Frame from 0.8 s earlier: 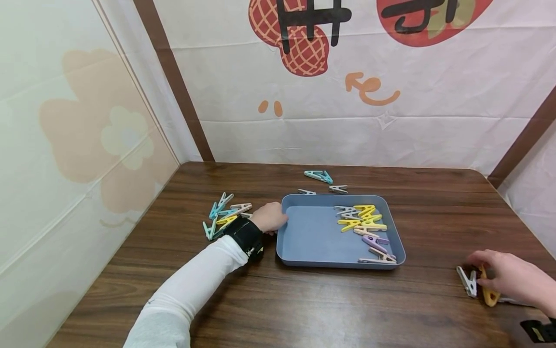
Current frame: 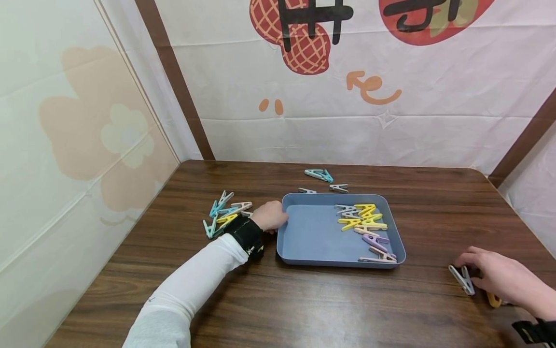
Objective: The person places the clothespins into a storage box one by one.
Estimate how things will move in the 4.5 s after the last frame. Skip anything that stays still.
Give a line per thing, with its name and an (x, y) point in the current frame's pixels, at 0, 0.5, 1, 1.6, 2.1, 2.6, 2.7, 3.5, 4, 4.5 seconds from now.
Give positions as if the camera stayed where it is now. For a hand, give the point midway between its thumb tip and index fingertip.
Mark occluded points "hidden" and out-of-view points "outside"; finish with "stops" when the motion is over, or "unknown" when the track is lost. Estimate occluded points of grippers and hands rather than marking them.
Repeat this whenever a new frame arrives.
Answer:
small pale gray clothespin: (463, 280) (454, 274) (454, 272) (451, 270) (425, 231) (383, 215) (378, 214) (353, 242) (359, 247) (364, 250)
right hand: (450, 274) (453, 277) (444, 267) (446, 270) (420, 238) (380, 223) (374, 222) (349, 243) (355, 250) (359, 253)

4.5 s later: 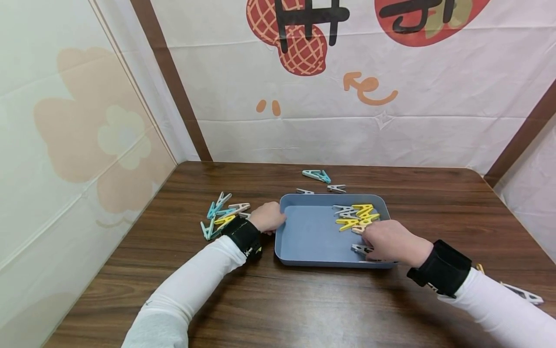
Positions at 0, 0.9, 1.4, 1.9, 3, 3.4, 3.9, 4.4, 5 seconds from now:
large orange clothespin: (480, 269) (480, 269) (480, 269) (480, 269) (482, 287) (474, 285) (463, 274) (461, 272) (458, 257)
right hand: (357, 254) (398, 221) (467, 240) (478, 270) (465, 273) (467, 283) (464, 272) (460, 274) (456, 261)

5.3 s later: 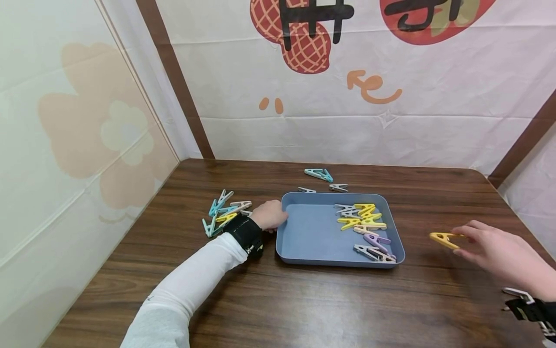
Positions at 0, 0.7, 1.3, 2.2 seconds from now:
large orange clothespin: (446, 240) (369, 225) (343, 235) (347, 235)
right hand: (439, 245) (364, 228) (336, 237) (342, 240)

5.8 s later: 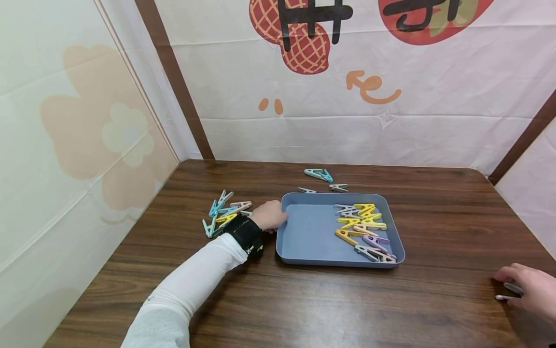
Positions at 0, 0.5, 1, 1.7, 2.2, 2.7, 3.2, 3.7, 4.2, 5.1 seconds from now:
large white clothespin: hidden hidden (486, 267) (393, 225) (348, 238) (345, 252) (347, 256) (353, 252) stops

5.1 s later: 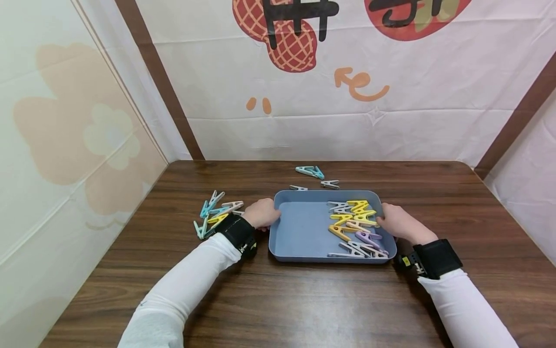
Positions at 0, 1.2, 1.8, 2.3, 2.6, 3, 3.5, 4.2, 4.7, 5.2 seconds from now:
small pale gray clothespin: (299, 189) (299, 189) (299, 189) (300, 187) (298, 186) (299, 173) (320, 192) (327, 207) stops
left hand: (264, 217) (277, 183) (282, 187) (281, 189) (281, 188) (284, 179) (300, 194) (307, 209) (311, 209) (315, 191)

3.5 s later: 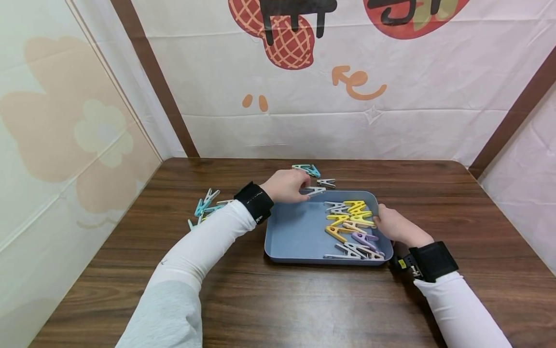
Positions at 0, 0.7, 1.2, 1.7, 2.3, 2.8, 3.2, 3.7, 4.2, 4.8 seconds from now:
small pale gray clothespin: (316, 191) (323, 207) stops
light turquoise clothespin: (302, 167) (302, 167) (302, 167) (302, 167) (302, 167) (302, 167) (312, 168) (313, 173) (313, 174) (299, 165)
left hand: (296, 193) (303, 208) (307, 208) (311, 190) (294, 170) (295, 171) (296, 172) (296, 173) (295, 171) (283, 163)

